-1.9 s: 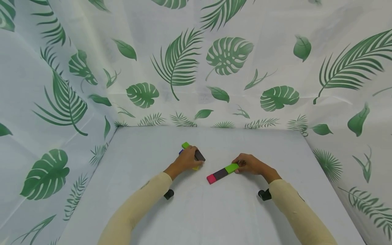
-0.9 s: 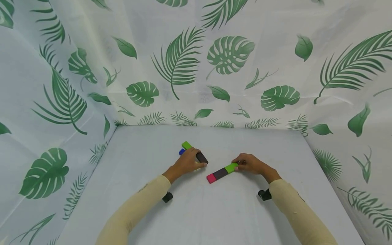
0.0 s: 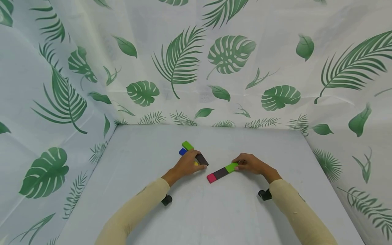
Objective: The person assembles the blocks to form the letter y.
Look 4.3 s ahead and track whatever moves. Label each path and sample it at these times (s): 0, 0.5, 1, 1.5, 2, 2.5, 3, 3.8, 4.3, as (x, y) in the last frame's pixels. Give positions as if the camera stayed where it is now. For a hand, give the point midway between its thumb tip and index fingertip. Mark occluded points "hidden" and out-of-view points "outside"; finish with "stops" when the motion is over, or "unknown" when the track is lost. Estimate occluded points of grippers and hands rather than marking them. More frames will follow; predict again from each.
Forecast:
dark brown block: (202, 160) (203, 162) (204, 164) (205, 165) stops
left hand: (210, 160) (211, 162) (212, 164) (212, 164) (214, 166) stops

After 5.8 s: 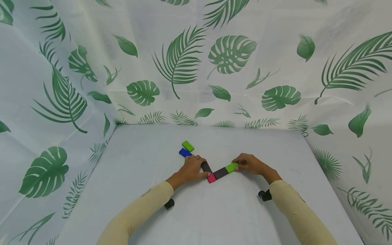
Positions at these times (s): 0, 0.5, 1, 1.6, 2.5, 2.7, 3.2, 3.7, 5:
left hand: (214, 167) (214, 163) (206, 161) (200, 163) (199, 164) (200, 164) (200, 164) (199, 165) (200, 159)

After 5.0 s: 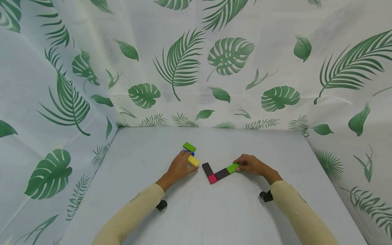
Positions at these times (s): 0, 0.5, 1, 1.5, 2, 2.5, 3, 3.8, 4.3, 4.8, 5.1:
yellow block: (194, 161) (194, 159) (194, 158) (196, 157) (196, 156) (197, 155) (198, 155) (200, 155) stops
left hand: (201, 160) (202, 159) (203, 158) (204, 157) (203, 156) (204, 155) (206, 155) (208, 155) stops

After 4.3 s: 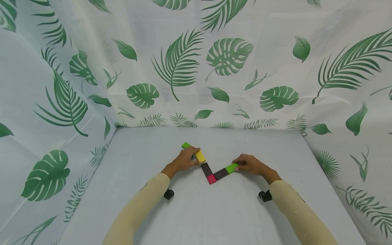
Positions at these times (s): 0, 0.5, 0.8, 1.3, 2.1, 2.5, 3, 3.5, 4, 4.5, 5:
left hand: (207, 156) (208, 157) (208, 157) (209, 157) (209, 157) (208, 157) (208, 158) (208, 156) (201, 156) (197, 157) (195, 156)

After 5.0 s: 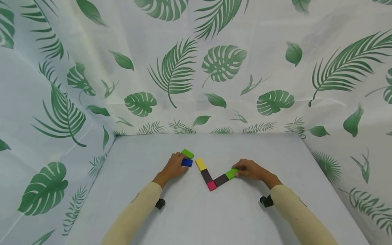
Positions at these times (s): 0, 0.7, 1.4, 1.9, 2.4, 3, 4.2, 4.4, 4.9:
blue block: (187, 163) (185, 165) (185, 167) (185, 168) (184, 172) (184, 176) (189, 183) (190, 184) (195, 187)
left hand: (194, 162) (193, 165) (194, 167) (194, 167) (193, 172) (194, 176) (197, 183) (199, 184) (203, 188)

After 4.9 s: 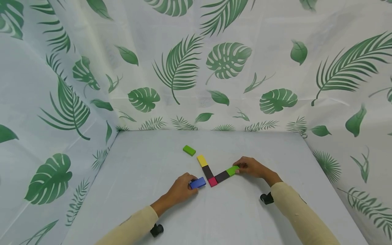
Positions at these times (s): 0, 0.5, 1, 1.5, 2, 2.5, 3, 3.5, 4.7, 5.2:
left hand: (204, 184) (208, 186) (209, 187) (210, 187) (210, 188) (210, 188) (206, 180) (194, 160) (198, 153) (197, 153)

